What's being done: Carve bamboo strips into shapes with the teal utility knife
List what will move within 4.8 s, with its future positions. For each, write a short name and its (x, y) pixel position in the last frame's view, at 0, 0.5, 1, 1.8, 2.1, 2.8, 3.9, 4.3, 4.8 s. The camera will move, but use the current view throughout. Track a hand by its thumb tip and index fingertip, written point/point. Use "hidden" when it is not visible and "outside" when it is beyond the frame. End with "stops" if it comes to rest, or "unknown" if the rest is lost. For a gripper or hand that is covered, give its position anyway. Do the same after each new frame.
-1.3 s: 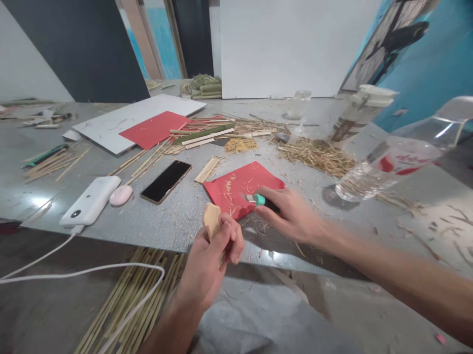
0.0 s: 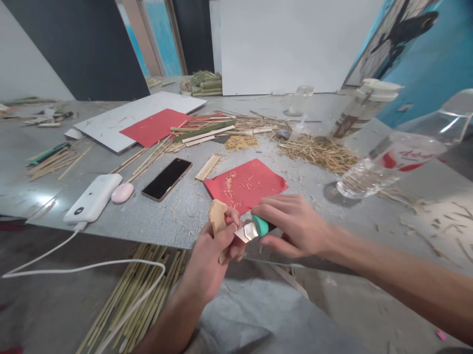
teal utility knife: (260, 225) (268, 191) (264, 188) (266, 186) (272, 174) (280, 178) (273, 183) stops
flat carved bamboo piece: (219, 226) (236, 219) (235, 210) (235, 216) (228, 219) (229, 219) (231, 219) (232, 220) (240, 221)
left hand: (238, 221)/(233, 229) (240, 206)/(239, 213) (243, 208)/(242, 197) (238, 207)/(242, 201) (237, 208)/(247, 207) (225, 201)/(250, 208) (230, 205)/(241, 214) (235, 205)/(239, 212) (244, 212)/(242, 209)
right hand: (260, 241)/(257, 226) (263, 196)/(271, 201) (260, 193)/(268, 201) (260, 192)/(266, 196) (265, 180)/(272, 184) (275, 183)/(279, 189) (269, 187)/(274, 194) (267, 188)/(269, 193) (267, 190)/(267, 191)

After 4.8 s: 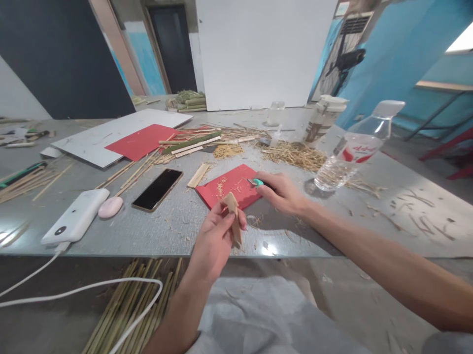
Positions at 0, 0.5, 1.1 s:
teal utility knife: (258, 183) (258, 202) (246, 211)
left hand: (237, 208)/(235, 206) (230, 212)/(229, 207) (234, 218)/(233, 216)
right hand: (255, 187)/(255, 189) (253, 214)/(251, 204) (240, 224)/(246, 210)

